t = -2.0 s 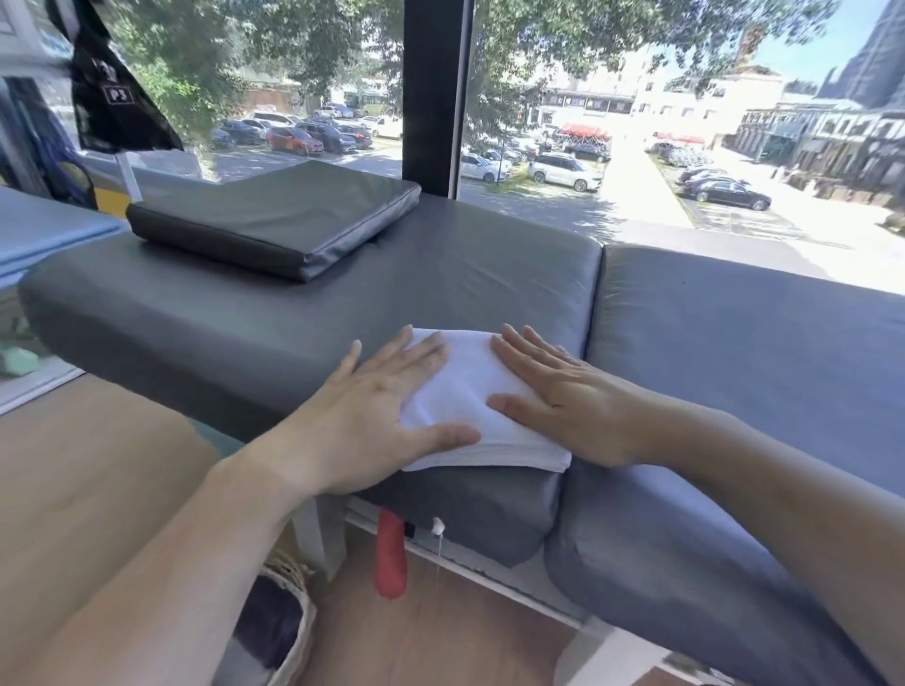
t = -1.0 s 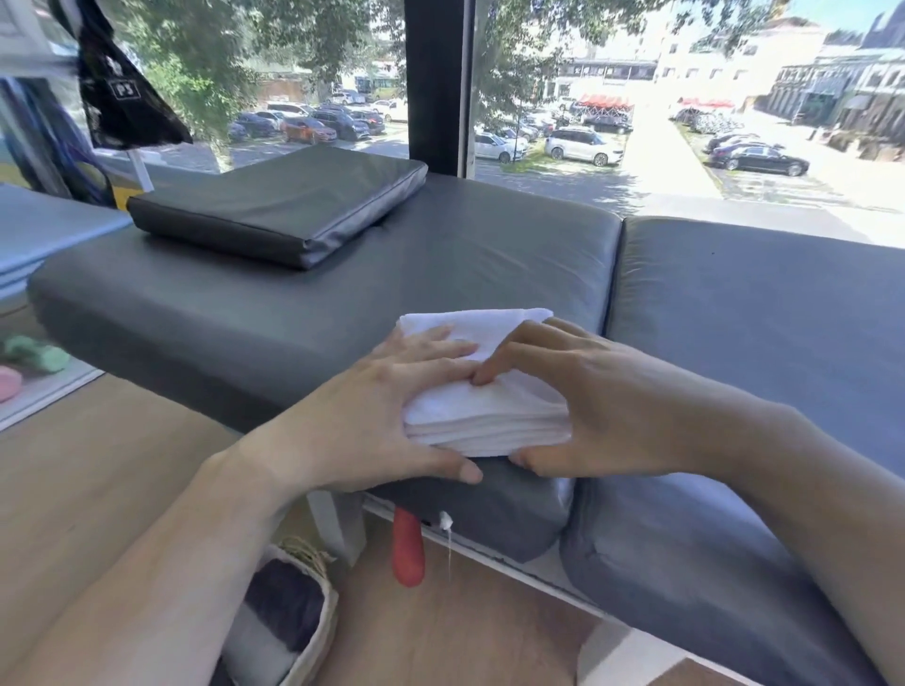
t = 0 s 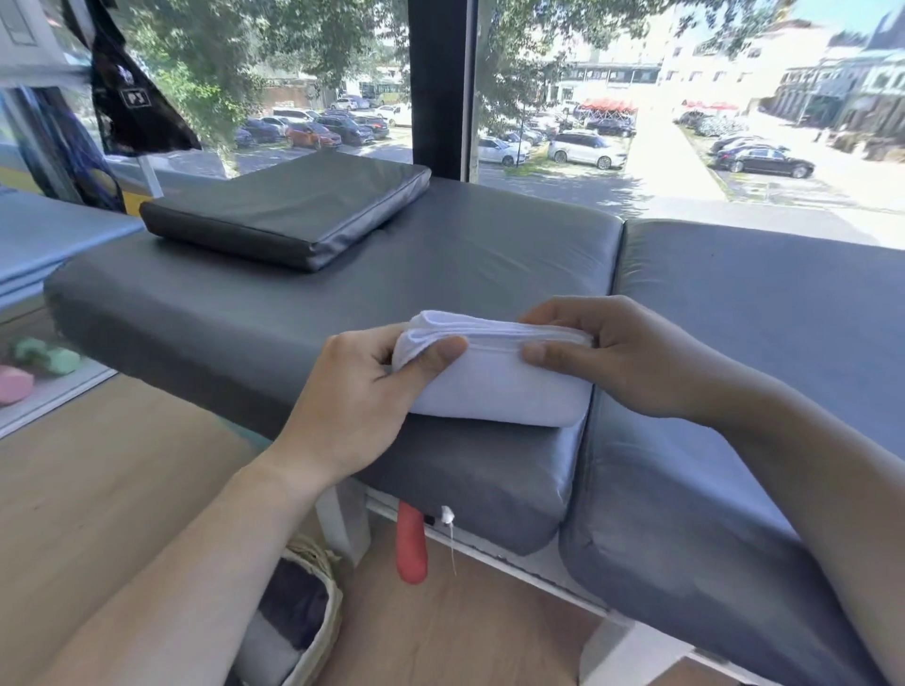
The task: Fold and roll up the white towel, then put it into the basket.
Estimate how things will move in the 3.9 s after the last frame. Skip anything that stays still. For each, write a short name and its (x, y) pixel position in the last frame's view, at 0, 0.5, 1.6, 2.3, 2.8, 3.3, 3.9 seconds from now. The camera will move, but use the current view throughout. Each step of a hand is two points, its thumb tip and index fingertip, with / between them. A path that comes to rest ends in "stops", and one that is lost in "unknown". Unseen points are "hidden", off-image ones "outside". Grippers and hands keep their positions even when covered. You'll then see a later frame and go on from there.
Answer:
white towel: (492, 371) (485, 385) (478, 356) (475, 364) (478, 371) (481, 373) (487, 379)
left hand: (464, 330)/(451, 380) (460, 345)/(458, 362) (452, 394)/(442, 343) (458, 388)/(444, 283) (460, 410)/(461, 355) (460, 389)/(431, 309) (472, 390)/(440, 358)
right hand: (526, 345)/(509, 343) (513, 357)/(502, 356) (515, 394)/(512, 314) (513, 384)/(496, 313) (525, 420)/(495, 360) (522, 407)/(518, 358) (514, 405)/(501, 350)

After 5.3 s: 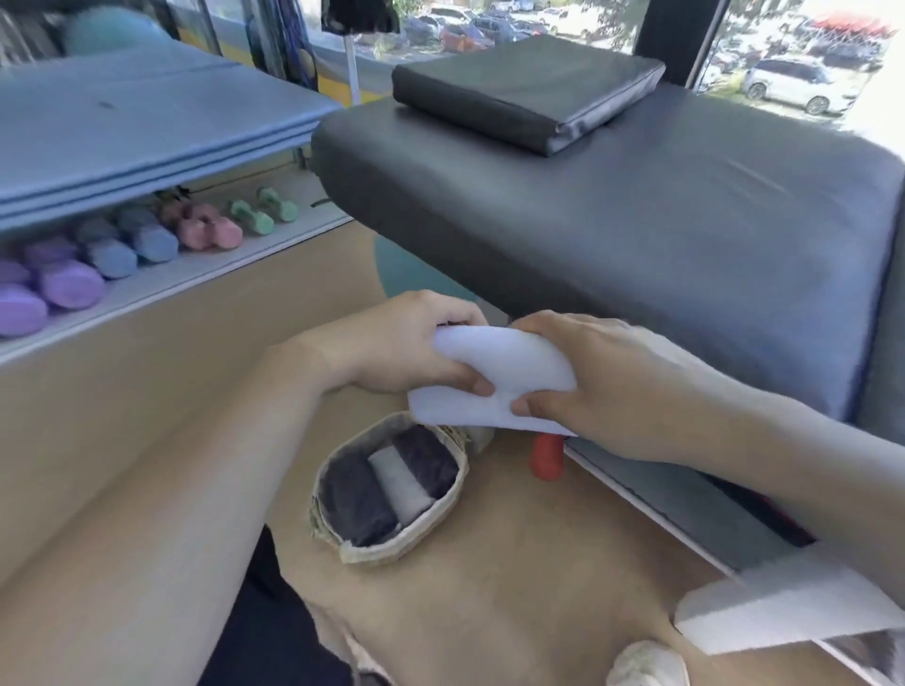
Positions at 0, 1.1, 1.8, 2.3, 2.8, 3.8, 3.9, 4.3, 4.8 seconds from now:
white towel: (498, 378) (398, 471) (398, 472) (399, 477) (398, 479) (396, 462) (395, 463) (389, 468) (388, 478)
left hand: (488, 385)/(490, 359) (355, 393)/(350, 378) (367, 391)/(361, 375) (373, 392)/(367, 373) (373, 391)/(367, 373) (380, 393)/(375, 375) (380, 392)/(374, 375) (385, 391)/(380, 371) (391, 389)/(387, 368)
right hand: (512, 400)/(502, 338) (397, 473)/(411, 479) (397, 497)/(392, 464) (415, 464)/(418, 448) (400, 477)/(414, 451) (365, 509)/(352, 473) (371, 505)/(352, 472) (379, 469)/(395, 432) (382, 491)/(387, 441)

